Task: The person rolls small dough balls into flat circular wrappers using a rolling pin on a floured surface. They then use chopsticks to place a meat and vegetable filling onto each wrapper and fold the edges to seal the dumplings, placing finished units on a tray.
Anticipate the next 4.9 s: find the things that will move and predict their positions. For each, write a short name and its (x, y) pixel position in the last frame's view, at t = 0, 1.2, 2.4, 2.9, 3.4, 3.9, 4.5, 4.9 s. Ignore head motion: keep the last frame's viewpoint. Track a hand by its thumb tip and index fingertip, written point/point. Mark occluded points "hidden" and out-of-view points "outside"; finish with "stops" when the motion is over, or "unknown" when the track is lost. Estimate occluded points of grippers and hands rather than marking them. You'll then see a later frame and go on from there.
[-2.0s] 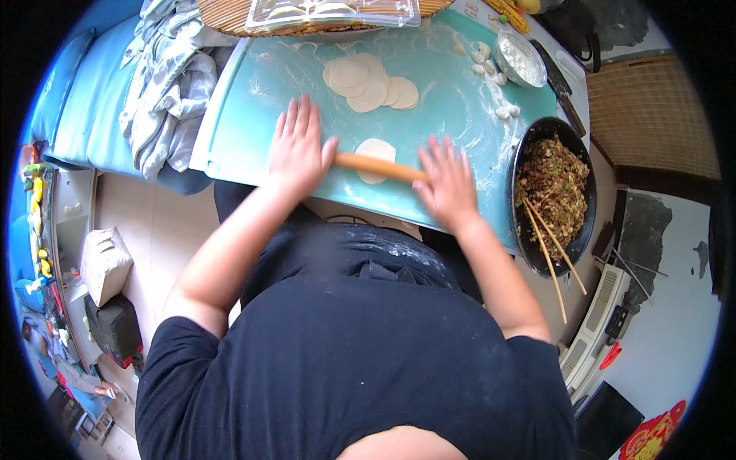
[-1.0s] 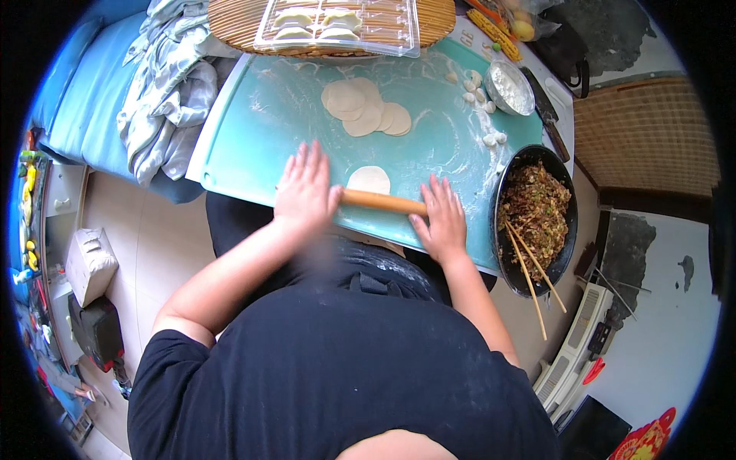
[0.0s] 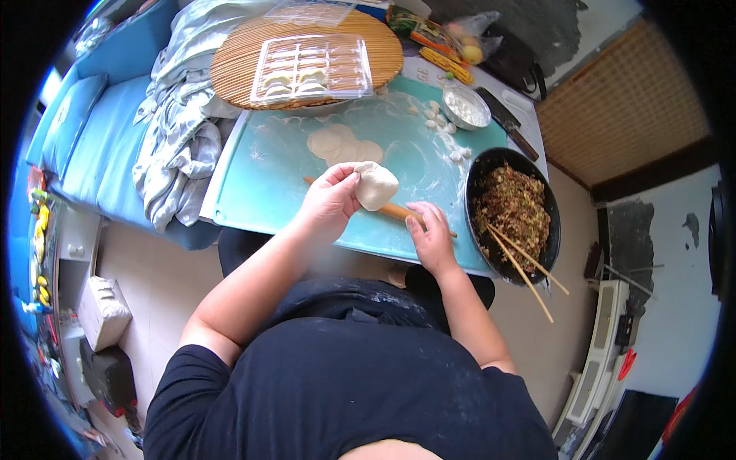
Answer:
wooden rolling pin: (385, 208) (391, 193) stops
round dumpling wrapper: (376, 186) (402, 206) (376, 220) (372, 222) (366, 222) (389, 227) (426, 234) (432, 239)
pair of wooden chopsticks: (526, 267) (526, 267) (523, 248) (527, 263) (520, 250) (556, 271) (544, 280) (528, 281)
left hand: (356, 171)/(367, 164) (393, 178)/(420, 180) (373, 205)/(385, 208) (369, 206)/(383, 210) (364, 207)/(376, 209) (389, 210)/(400, 216) (429, 223)/(434, 225) (438, 226)/(442, 231)
right hand: (407, 223)/(409, 209) (538, 296)/(550, 302) (520, 226)/(521, 225) (529, 239)/(528, 238) (516, 229)/(513, 230) (551, 255)/(542, 253) (543, 260)/(533, 259) (528, 262)/(520, 262)

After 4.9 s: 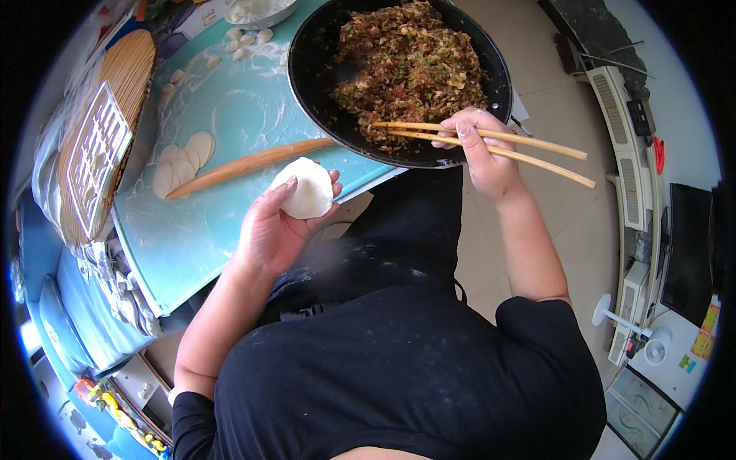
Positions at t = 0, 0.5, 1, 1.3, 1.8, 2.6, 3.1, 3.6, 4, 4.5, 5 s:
round dumpling wrapper: (304, 189) (299, 180) (300, 166) (303, 175) (294, 191) (313, 172) (304, 165) (307, 170) (325, 184) (349, 180) (314, 173)
pair of wooden chopsticks: (485, 140) (485, 110) (518, 103) (522, 103) (524, 116) (495, 88) (397, 213) (481, 159) (500, 142) (499, 142) (413, 252)
left hand: (290, 176)/(315, 165) (282, 166)/(308, 152) (285, 154)/(312, 138) (286, 164)/(311, 147) (277, 180)/(300, 163) (285, 156)/(322, 143) (265, 149)/(317, 134) (289, 166)/(313, 143) (296, 165)/(337, 162) (318, 159)/(356, 156) (267, 157)/(321, 143)
right hand: (460, 122)/(449, 128) (508, 92)/(487, 100) (531, 91)/(515, 95) (534, 91)/(518, 95) (509, 95)/(493, 96) (544, 77)/(519, 84) (413, 246)/(405, 219) (550, 165)/(514, 153) (488, 124)/(468, 127) (517, 116)/(489, 125) (389, 278)/(393, 246)

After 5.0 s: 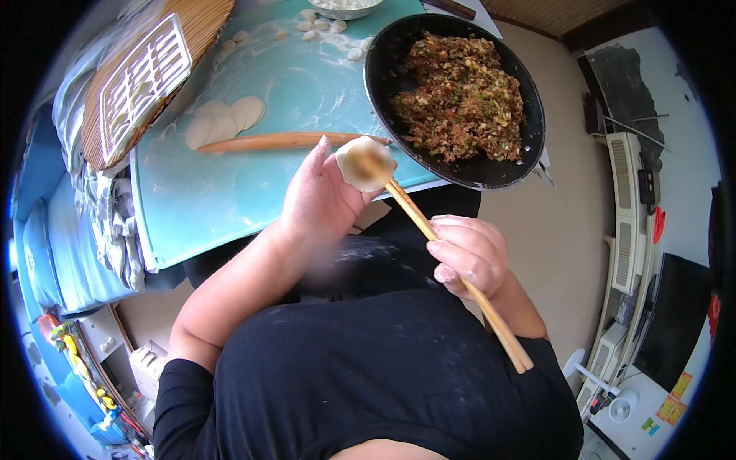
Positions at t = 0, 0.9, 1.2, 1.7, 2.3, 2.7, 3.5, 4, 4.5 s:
round dumpling wrapper: (366, 164) (354, 188) (350, 194) (341, 198) (345, 215) (332, 197) (324, 199) (329, 221) (332, 219)
pair of wooden chopsticks: (449, 253) (471, 207) (455, 190) (463, 165) (430, 151) (426, 174) (448, 165) (418, 169) (409, 165)
left hand: (326, 137)/(379, 139) (313, 150)/(373, 161) (312, 156)/(369, 168) (300, 157)/(361, 171) (304, 162)/(367, 187) (289, 157)/(354, 168) (279, 158)/(343, 171) (290, 168)/(354, 194) (289, 166)/(355, 189)
right hand: (430, 269)/(437, 242) (549, 174)/(509, 176) (532, 146)/(496, 157) (544, 119)/(510, 133) (493, 89)/(465, 116) (507, 121)/(476, 140) (535, 111)/(498, 130) (494, 87)/(459, 124) (480, 91)/(450, 122)

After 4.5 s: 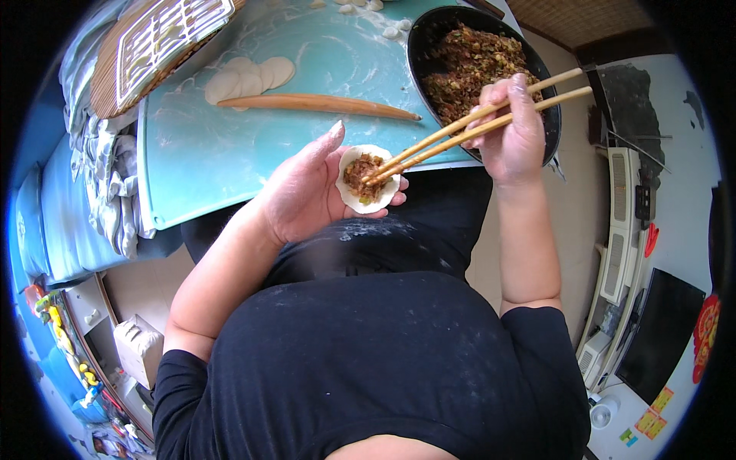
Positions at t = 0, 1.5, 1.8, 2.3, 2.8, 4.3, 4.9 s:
round dumpling wrapper: (368, 178) (326, 149) (334, 151) (342, 171) (350, 178) (339, 195) (346, 181)
pair of wooden chopsticks: (474, 124) (540, 168) (532, 173) stops
left hand: (333, 119)/(392, 153) (298, 126)/(341, 129) (308, 127)/(347, 127) (323, 142)/(354, 145) (348, 176)/(362, 152) (363, 212)/(362, 166) (353, 207)/(349, 155)
right hand: (523, 80)/(495, 102) (553, 161)/(543, 175) (505, 181)/(497, 208) (374, 199)/(362, 195) (369, 197)/(370, 187) (370, 201)/(358, 185) (387, 195)/(384, 159)

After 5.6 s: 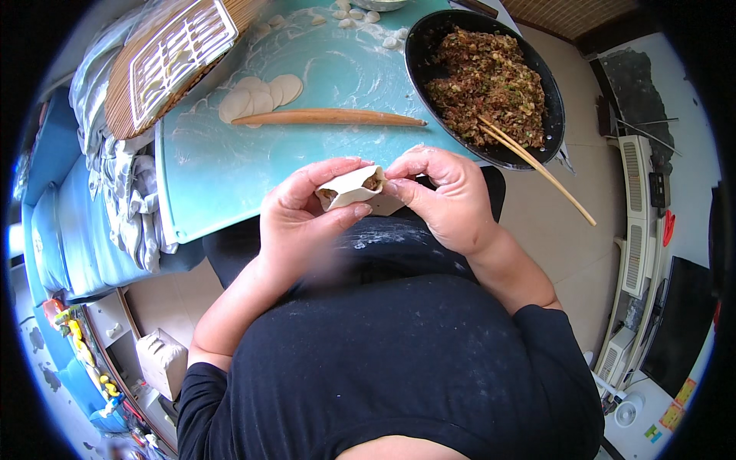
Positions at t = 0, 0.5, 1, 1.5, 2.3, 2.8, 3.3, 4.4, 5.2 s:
round dumpling wrapper: (351, 187) (343, 182) (343, 184) (342, 187) (344, 193) (346, 197) (350, 195) (361, 169) (359, 173)
left hand: (363, 210)/(357, 161) (354, 201)/(343, 153) (358, 204)/(344, 157) (358, 205)/(347, 158) (364, 208)/(354, 161) (368, 212)/(361, 173) (366, 207)/(353, 152) (349, 183)/(347, 169) (348, 190)/(345, 179)
right hand: (385, 187)/(384, 176) (370, 190)/(372, 173) (369, 187)/(370, 169) (369, 189)/(367, 172) (369, 194)/(363, 179) (369, 192)/(363, 180) (366, 207)/(353, 174) (374, 173)/(375, 164) (366, 184)/(368, 174)

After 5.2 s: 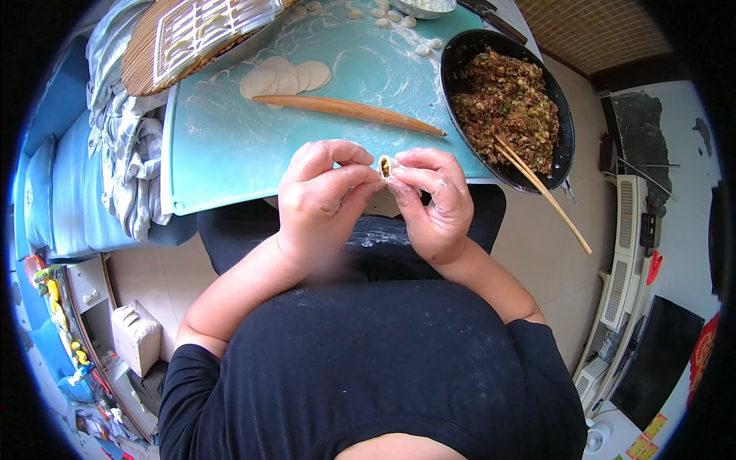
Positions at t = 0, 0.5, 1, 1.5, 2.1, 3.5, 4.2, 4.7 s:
round dumpling wrapper: (388, 170) (389, 173) (393, 177) (393, 178) (397, 185) (389, 185) (390, 184) (388, 178)
left hand: (373, 185)/(374, 173) (381, 188)/(383, 163) (379, 185)/(376, 172) (378, 188)/(383, 175) (379, 192)/(385, 173) (369, 180)/(374, 169) (367, 179)/(362, 172) (388, 198)/(389, 151)

